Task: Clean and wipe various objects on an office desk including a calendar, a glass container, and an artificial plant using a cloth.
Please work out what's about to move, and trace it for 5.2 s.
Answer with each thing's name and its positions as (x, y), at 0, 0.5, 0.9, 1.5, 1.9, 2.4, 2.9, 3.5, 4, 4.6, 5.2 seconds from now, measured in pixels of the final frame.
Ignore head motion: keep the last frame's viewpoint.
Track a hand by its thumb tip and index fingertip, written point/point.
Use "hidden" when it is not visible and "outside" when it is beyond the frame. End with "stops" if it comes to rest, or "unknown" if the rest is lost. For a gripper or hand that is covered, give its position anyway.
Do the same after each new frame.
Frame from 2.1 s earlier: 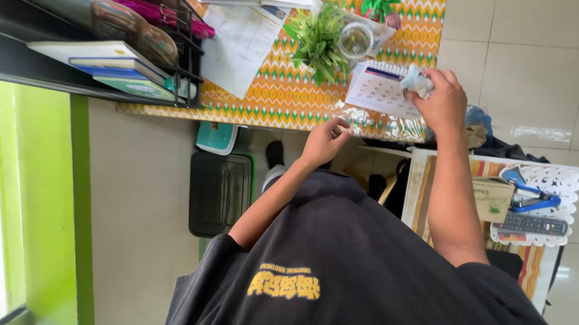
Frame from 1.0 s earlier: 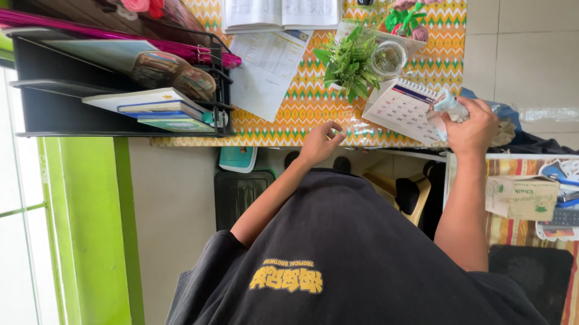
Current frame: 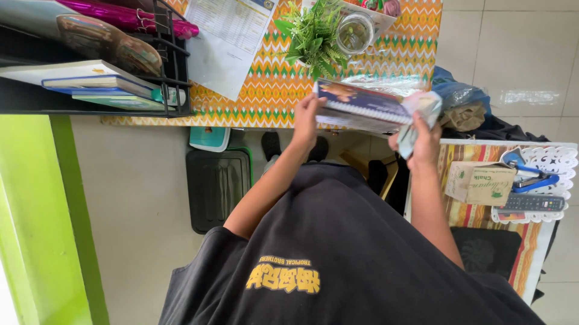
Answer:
spiral-bound desk calendar: (364, 106) (289, 134) (287, 160) (233, 134) (248, 153) (231, 144) (209, 127) (237, 147) (235, 137) (231, 124) (206, 113)
pastel blue and pink cloth: (419, 117) (324, 139) (250, 119) (207, 158) (214, 96) (253, 87) (275, 109) (293, 150) (285, 133) (187, 144) (195, 95)
left hand: (323, 100)/(323, 105) (235, 95)/(239, 110) (229, 91)/(237, 100) (180, 95)/(187, 91) (194, 67)/(204, 97) (165, 63)/(190, 98) (122, 67)/(154, 96) (161, 75)/(206, 89) (222, 71)/(244, 78) (237, 99)/(243, 86) (192, 112)/(201, 64)
right hand: (419, 113)/(416, 105) (339, 159)/(329, 122) (252, 148)/(246, 97) (214, 197)/(197, 156) (219, 120)/(214, 71) (241, 119)/(247, 72) (269, 121)/(281, 86) (282, 144)/(272, 138) (270, 131)/(279, 115) (197, 187)/(172, 154) (193, 138)/(183, 88)

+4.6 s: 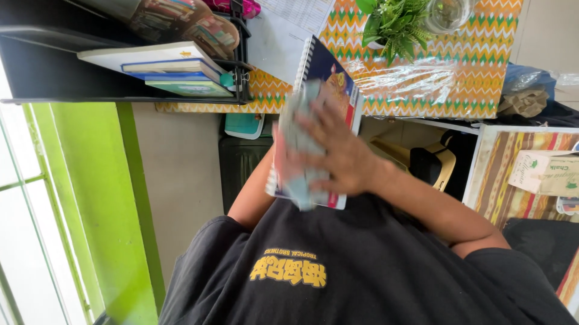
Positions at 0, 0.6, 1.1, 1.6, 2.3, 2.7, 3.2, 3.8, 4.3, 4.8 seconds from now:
spiral-bound desk calendar: (318, 122) (320, 111) (352, 103) (366, 96) hidden hidden hidden hidden hidden hidden
pastel blue and pink cloth: (300, 144) (318, 93) (356, 56) (354, 48) (317, 129) (313, 117) (315, 79) (288, 135) (314, 139) (375, 122)
left hand: (331, 96)/(333, 82) (306, 110)/(320, 60) (332, 78)/(362, 46) (333, 85)/(350, 35) unknown
right hand: (307, 189)/(287, 155) (310, 138)/(306, 85) (336, 99)/(350, 45) (338, 105)/(351, 41) (317, 175)/(306, 137) (305, 159)/(301, 113) (306, 126)/(314, 68) (290, 172)/(284, 130) (309, 174)/(298, 134) (362, 157)/(359, 108)

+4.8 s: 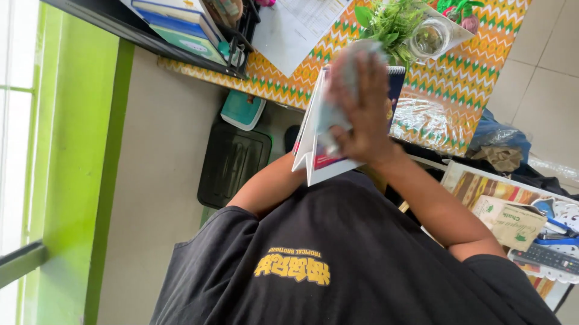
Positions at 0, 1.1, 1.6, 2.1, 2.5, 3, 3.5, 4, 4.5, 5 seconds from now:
spiral-bound desk calendar: hidden (341, 135) (335, 104) (341, 67) (397, 77) (403, 83) (394, 65) (367, 69) (370, 53) (350, 25)
pastel blue and pink cloth: (346, 90) (348, 92) (382, 82) (347, 110) (425, 137) (486, 66) (465, 76) (445, 18) (359, 8) (370, 37)
right hand: (330, 123)/(335, 73) (331, 117)/(345, 72) (362, 102)/(387, 61) (325, 139)/(347, 101) (418, 121)/(443, 105) (475, 94)/(475, 67) (431, 92)/(435, 71) (420, 36)/outside (324, 32)/outside (345, 52)/(378, 4)

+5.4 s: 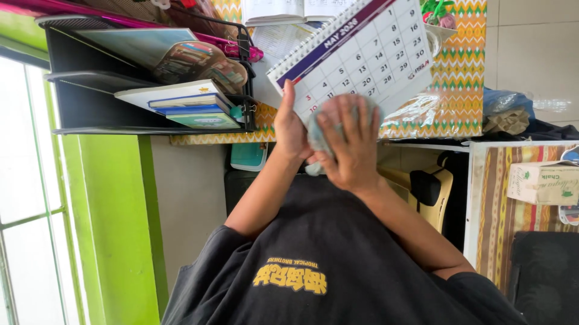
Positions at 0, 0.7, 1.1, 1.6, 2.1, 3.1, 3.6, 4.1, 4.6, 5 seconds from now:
spiral-bound desk calendar: (353, 68) (339, 65) (341, 73) (327, 66) (349, 99) (370, 92) (363, 105) (328, 66) (327, 65) (334, 69)
pastel blue and pink cloth: (337, 125) (329, 118) (384, 62) (346, 107) (400, 41) (357, 74) (335, 71) (321, 111) (335, 111) (370, 106)
left hand: (286, 82)/(331, 68) (278, 77)/(319, 66) (284, 80)/(325, 68) (258, 62)/(302, 49) (292, 72)/(327, 73) (311, 75)/(339, 76) (292, 90)/(321, 76) (275, 70)/(313, 62) (262, 63)/(306, 52) (266, 63)/(314, 55)
right hand: (321, 148)/(326, 109) (306, 146)/(307, 110) (364, 75)/(379, 33) (323, 134)/(319, 103) (373, 61)/(378, 15) (328, 102)/(341, 55) (305, 99)/(304, 59) (302, 134)/(293, 105) (312, 138)/(308, 104) (348, 127)/(356, 92)

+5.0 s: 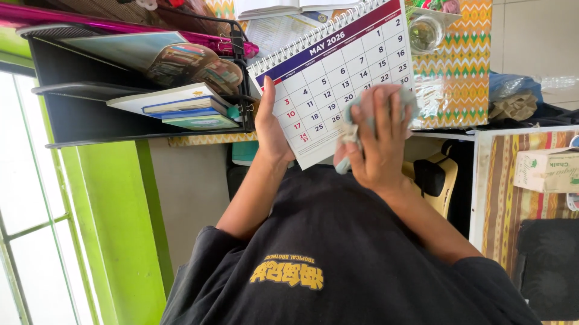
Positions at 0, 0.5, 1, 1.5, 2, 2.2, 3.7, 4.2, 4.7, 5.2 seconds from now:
spiral-bound desk calendar: (337, 81) (364, 120) (342, 81) (346, 96) (319, 78) (332, 85) (349, 102) (379, 116) (440, 197) (414, 235)
pastel blue and pink cloth: (375, 119) (396, 86) (349, 131) (388, 84) (354, 123) (364, 108) (397, 94) (427, 148) (498, 245) (545, 324)
left hand: (265, 79)/(315, 66) (310, 99)/(338, 86) (268, 74)/(316, 63) (278, 83)/(316, 74) (245, 70)/(293, 57) (260, 76)/(307, 67) (282, 95)/(315, 83) (298, 110)/(340, 96) (373, 180)/(378, 160) (328, 219)/(355, 197)
right hand: (352, 141)/(361, 104) (369, 106)/(388, 57) (322, 157)/(315, 125) (382, 78)/(404, 35) (328, 143)/(326, 112) (338, 124)/(338, 88) (377, 95)/(401, 53) (431, 142)/(450, 107) (487, 235)/(511, 217) (554, 320)/outside

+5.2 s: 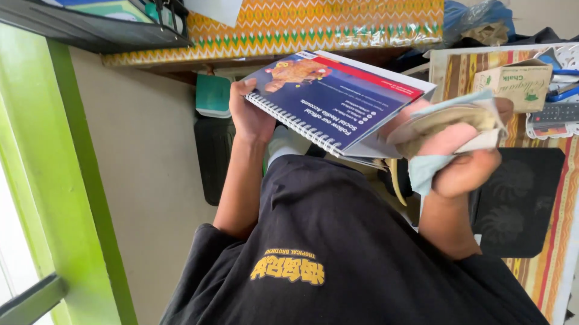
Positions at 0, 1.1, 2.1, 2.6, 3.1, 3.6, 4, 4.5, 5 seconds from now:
spiral-bound desk calendar: (339, 104) (326, 80) (311, 77) (316, 67) (330, 66) (311, 51) (293, 43) (298, 21) outside
pastel blue and pink cloth: (443, 135) hidden (415, 65) (360, 131) (393, 96) (446, 39) (337, 15) (285, 58) (265, 46)
left hand: (248, 81)/(278, 66) (254, 9)/(272, 14) (245, 29)/(264, 44) (246, 33)/(274, 18) (251, 11)/(270, 5) (227, 21)/(244, 27) (230, 9)/(252, 19) (262, 6)/(269, 22) (274, 10)/outside
right hand: (452, 130)/(468, 129) (348, 141)/(334, 111) (445, 50)/(425, 34) (376, 89)/(361, 87) (361, 40)/(323, 29) (486, 34)/(469, 12) (333, 39)/(346, 21) (300, 64)/(302, 62) (259, 56)/(279, 47)

